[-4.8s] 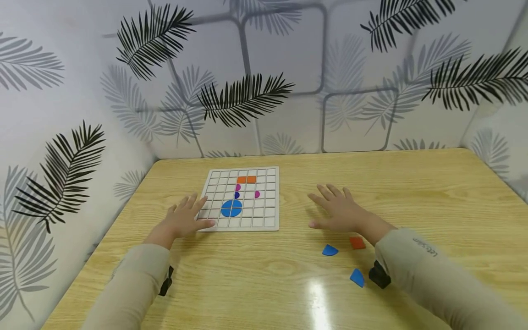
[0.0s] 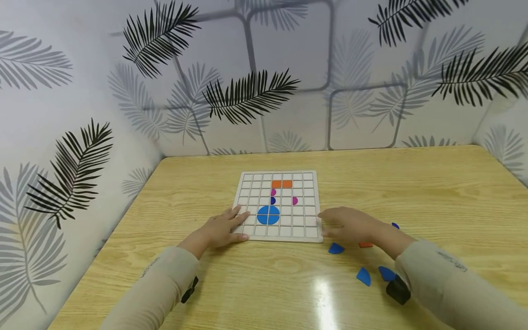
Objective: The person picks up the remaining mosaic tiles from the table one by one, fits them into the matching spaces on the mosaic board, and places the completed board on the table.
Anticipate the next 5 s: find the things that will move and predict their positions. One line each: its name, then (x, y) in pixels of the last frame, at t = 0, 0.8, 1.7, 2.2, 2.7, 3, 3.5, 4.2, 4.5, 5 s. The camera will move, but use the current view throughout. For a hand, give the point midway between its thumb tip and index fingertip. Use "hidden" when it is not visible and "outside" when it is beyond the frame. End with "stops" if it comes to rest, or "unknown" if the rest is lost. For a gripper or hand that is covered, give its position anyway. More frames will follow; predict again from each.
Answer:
blue quarter-circle tile: hidden (402, 258) (402, 258) (402, 258) (402, 257) (400, 256) (399, 257) (389, 250) (382, 242) (366, 235)
right hand: (317, 220) (345, 217) (374, 225) (386, 239) (387, 247) (387, 250) (387, 252) (380, 245) (373, 238) (358, 230)

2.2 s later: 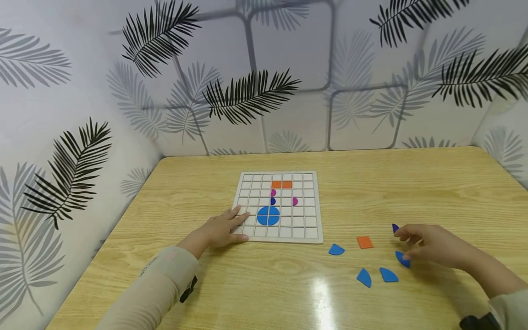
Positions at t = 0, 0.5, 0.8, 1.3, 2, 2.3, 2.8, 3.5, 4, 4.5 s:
blue quarter-circle tile: (403, 259) (402, 259) (400, 257) (400, 258) (390, 251) (383, 244) (366, 236) (338, 230) (321, 226) (308, 220)
right hand: (387, 240) (387, 248) (387, 251) (388, 253) (381, 246) (373, 239) (358, 231) (332, 226) (318, 221) (307, 214)

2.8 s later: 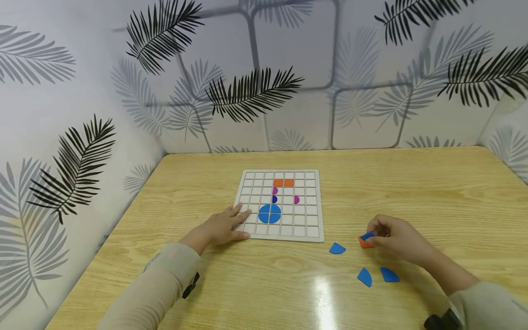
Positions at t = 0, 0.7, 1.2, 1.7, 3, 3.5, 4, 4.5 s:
blue quarter-circle tile: (368, 236) (339, 229) (322, 225) (309, 219) (298, 218) stops
right hand: (360, 231) (334, 225) (320, 220) (308, 213) (296, 212) stops

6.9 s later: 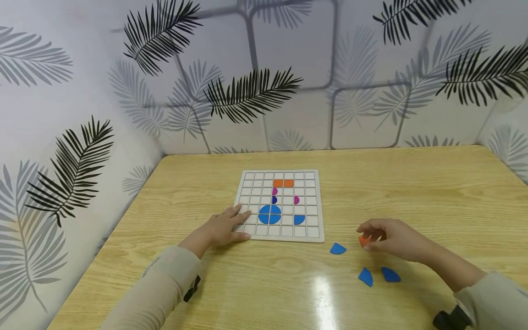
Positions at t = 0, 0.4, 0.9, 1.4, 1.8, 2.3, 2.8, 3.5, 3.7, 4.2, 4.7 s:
blue quarter-circle tile: (390, 275) (390, 275) (390, 275) (388, 276) (386, 277) (387, 277) (383, 271) (366, 257) (360, 246) (341, 232) (323, 223)
right hand: (353, 233) (368, 243) (374, 259) (376, 269) (378, 269) (377, 270) (375, 262) (359, 248) (353, 239) (335, 226) (319, 219)

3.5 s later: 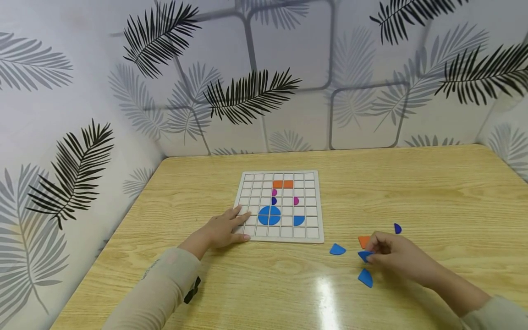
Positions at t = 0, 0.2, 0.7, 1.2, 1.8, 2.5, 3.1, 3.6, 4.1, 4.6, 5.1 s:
blue quarter-circle tile: (365, 257) (359, 246) (340, 232) (322, 223) (304, 218) (293, 214) (288, 218) stops
right hand: (359, 248) (353, 239) (335, 227) (319, 219) (303, 214) (290, 208) (286, 211) (285, 212) (283, 214) (286, 215) (288, 215)

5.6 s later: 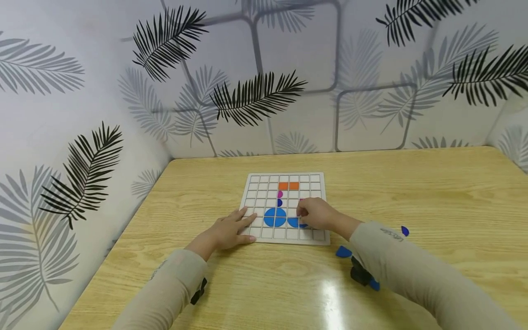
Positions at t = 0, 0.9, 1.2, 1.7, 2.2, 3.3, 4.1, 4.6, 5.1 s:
blue quarter-circle tile: (375, 284) (375, 284) (375, 284) (375, 284) (375, 284) (374, 279) (379, 281) (380, 276) (368, 261)
right hand: (297, 215) (316, 220) (325, 228) (342, 240) (354, 261) (363, 274) (367, 275) (368, 273) (358, 256)

